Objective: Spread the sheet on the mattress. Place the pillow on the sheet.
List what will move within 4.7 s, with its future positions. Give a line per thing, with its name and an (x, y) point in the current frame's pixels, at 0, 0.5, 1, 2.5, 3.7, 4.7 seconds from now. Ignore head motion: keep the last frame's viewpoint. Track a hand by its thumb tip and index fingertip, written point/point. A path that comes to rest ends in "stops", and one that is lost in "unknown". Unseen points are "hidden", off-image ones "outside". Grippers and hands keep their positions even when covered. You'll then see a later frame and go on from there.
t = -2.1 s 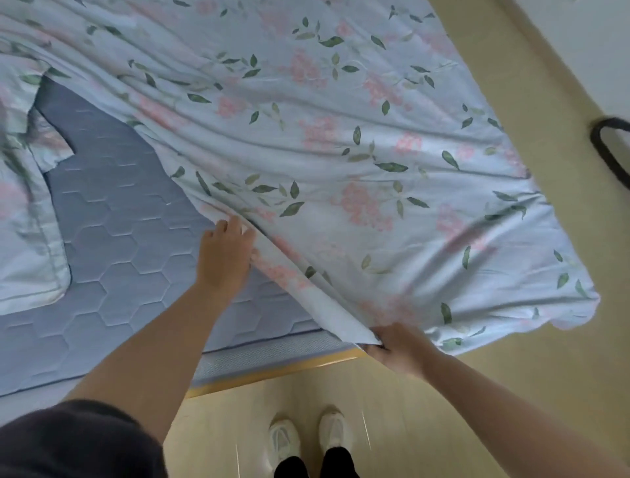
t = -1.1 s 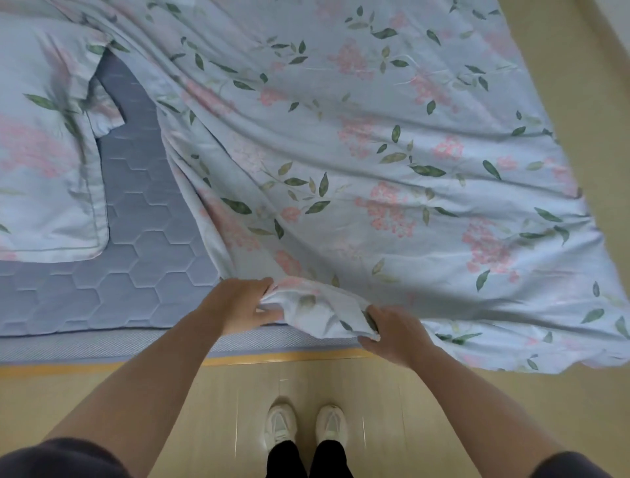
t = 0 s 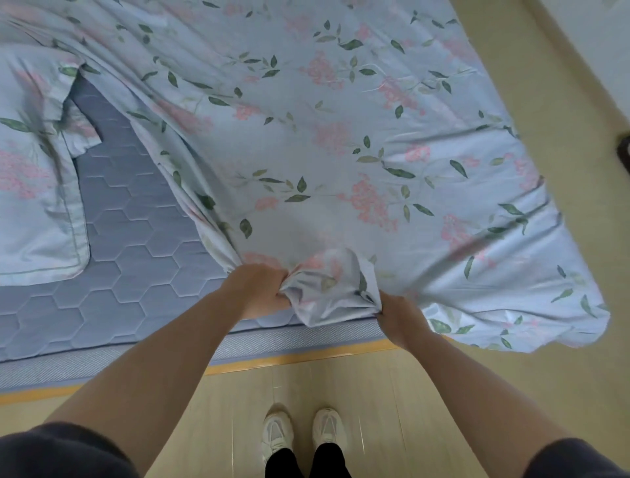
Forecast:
floral bed sheet: (349, 158) (347, 158) (339, 168) (122, 29) stops
floral pillow: (31, 168) (31, 168) (31, 168) outside outside (221, 81)
floral pillow: (83, 132) (83, 132) (83, 132) outside outside (111, 123)
left hand: (290, 291)/(281, 287) (259, 293)/(259, 296) (235, 316)/(239, 309) outside outside (137, 191)/(135, 197)
right hand: (379, 307)/(373, 302) (359, 324)/(369, 336) (347, 336)/(342, 322) outside/(5, 166) outside (181, 190)/(192, 186)

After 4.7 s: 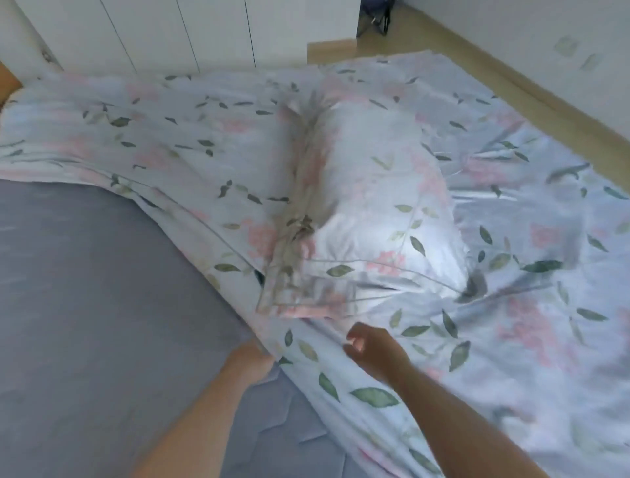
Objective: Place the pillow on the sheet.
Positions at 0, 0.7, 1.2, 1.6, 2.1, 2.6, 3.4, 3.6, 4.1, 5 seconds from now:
floral bed sheet: (256, 177) (235, 222) (253, 216) (268, 226) (261, 226) (234, 223) (195, 267) (212, 282) (210, 306) (51, 327)
left hand: (271, 353)/(261, 358) (295, 313)/(299, 315) (369, 314)/(380, 323) (321, 343)/(329, 354) (364, 365)/(367, 381) outside outside outside outside outside
right hand: (344, 346)/(347, 334) (374, 342)/(366, 343) (400, 306)/(379, 302) (411, 299)/(405, 308) (398, 303)/(391, 310) (359, 422)/(374, 434) outside outside outside unknown

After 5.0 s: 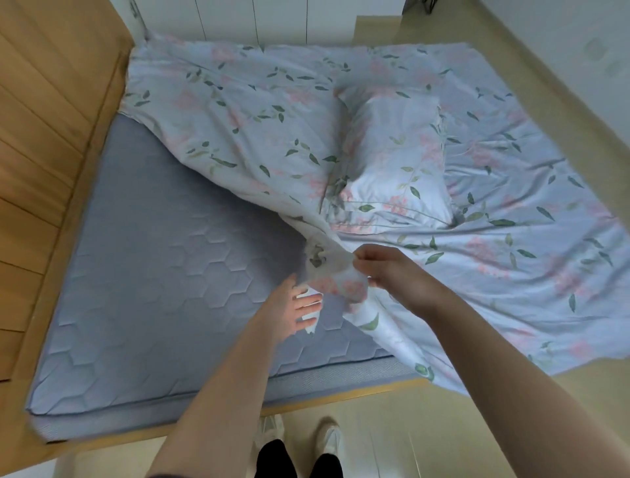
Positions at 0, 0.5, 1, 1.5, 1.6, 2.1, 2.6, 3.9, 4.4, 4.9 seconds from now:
floral bed sheet: (310, 168) (300, 177) (207, 192) (198, 206) (193, 208) (192, 199) (127, 224) (83, 316) (89, 326) (83, 330)
left hand: (298, 277)/(313, 289) (247, 271)/(265, 270) (139, 360)/(124, 391) (84, 389)/(95, 388) (91, 378)/(101, 376) (134, 300)/(144, 307) outside outside (30, 449)/(31, 447) (14, 457)/(21, 453)
right hand: (351, 266)/(352, 270) (345, 281)/(342, 287) (155, 295)/(165, 295) (133, 310)/(131, 312) (127, 306)/(120, 308) (136, 341)/(125, 334) (53, 351)/(57, 353) (33, 413)/(2, 407) (46, 392)/(23, 389) (26, 368)/(38, 353)

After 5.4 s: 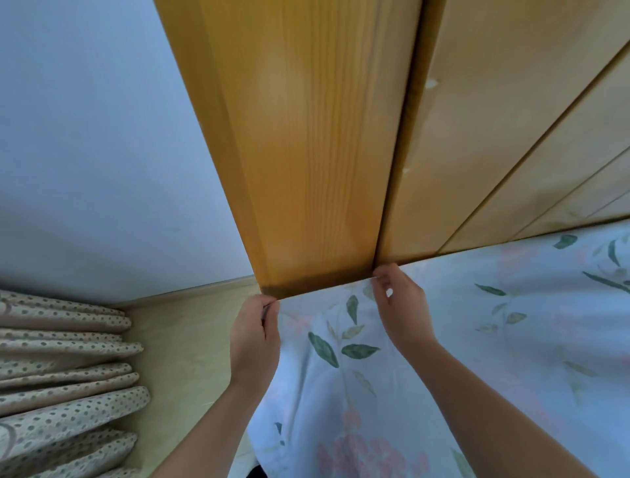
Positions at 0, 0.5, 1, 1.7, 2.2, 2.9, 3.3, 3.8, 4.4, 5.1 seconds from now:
floral bed sheet: (482, 345) (453, 353) (464, 358) (462, 358) (460, 357) (586, 354) (617, 342) (618, 430) outside outside
left hand: (272, 304)/(279, 309) (275, 314)/(274, 313) (318, 317)/(321, 299) (285, 313)/(277, 314) (245, 321)/(249, 327) (394, 310)/(389, 281) (411, 308)/(387, 289) outside/(416, 475) outside outside
right hand: (379, 278)/(373, 274) (354, 319)/(355, 302) (351, 316)/(346, 292) (339, 321)/(331, 287) (331, 337)/(329, 302) (452, 324)/(448, 284) (457, 291)/(454, 259) outside outside outside

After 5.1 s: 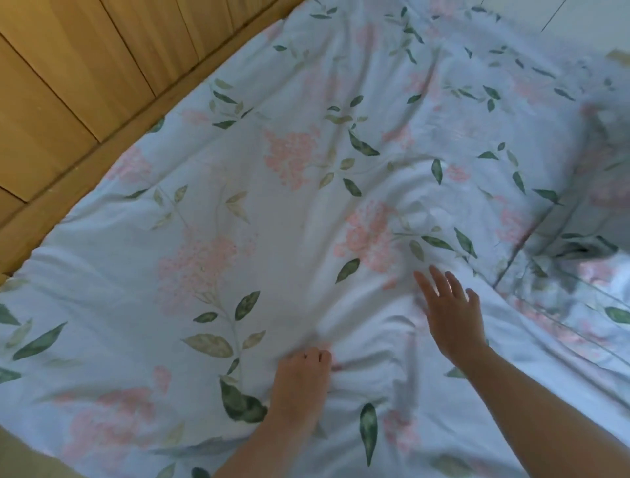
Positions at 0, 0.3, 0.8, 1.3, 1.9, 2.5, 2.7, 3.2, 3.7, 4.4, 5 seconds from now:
floral bed sheet: (345, 237) (344, 238) (372, 242) (374, 225) (244, 153) (191, 140) (195, 153) (192, 171) (143, 218) (96, 253) (127, 244)
left hand: (311, 406)/(314, 378) (351, 364)/(339, 336) (394, 356)/(396, 350) (346, 326)/(336, 331) (88, 221)/(84, 208) (62, 217)/(62, 215) (94, 247)/(82, 226) (61, 259)/(63, 259) outside outside outside
right hand: (438, 333)/(425, 287) (436, 266)/(454, 240) (509, 277)/(504, 282) (463, 268)/(467, 240) (142, 169)/(167, 169) (121, 150)/(118, 162) (116, 184)/(124, 179) (113, 215)/(102, 207) (25, 265)/(29, 270) outside outside/(1, 323)

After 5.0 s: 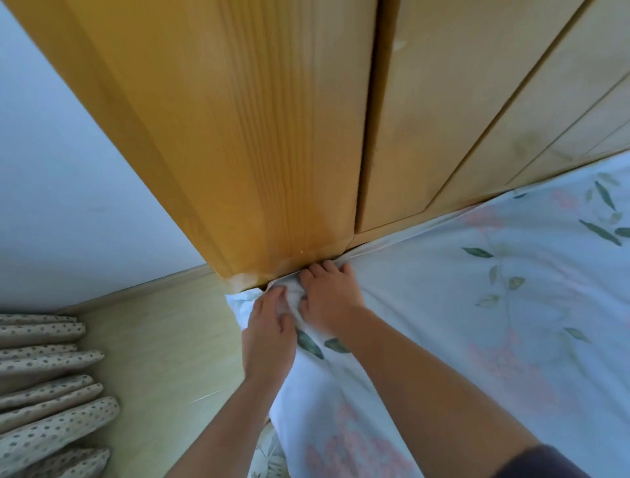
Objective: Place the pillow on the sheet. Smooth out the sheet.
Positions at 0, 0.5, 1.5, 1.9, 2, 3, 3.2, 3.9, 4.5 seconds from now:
floral bed sheet: (482, 325) (562, 324) outside stops
left hand: (277, 311)/(282, 282) (278, 308)/(276, 290) outside outside outside unknown
right hand: (300, 292)/(301, 277) (327, 284)/(319, 262) outside outside unknown

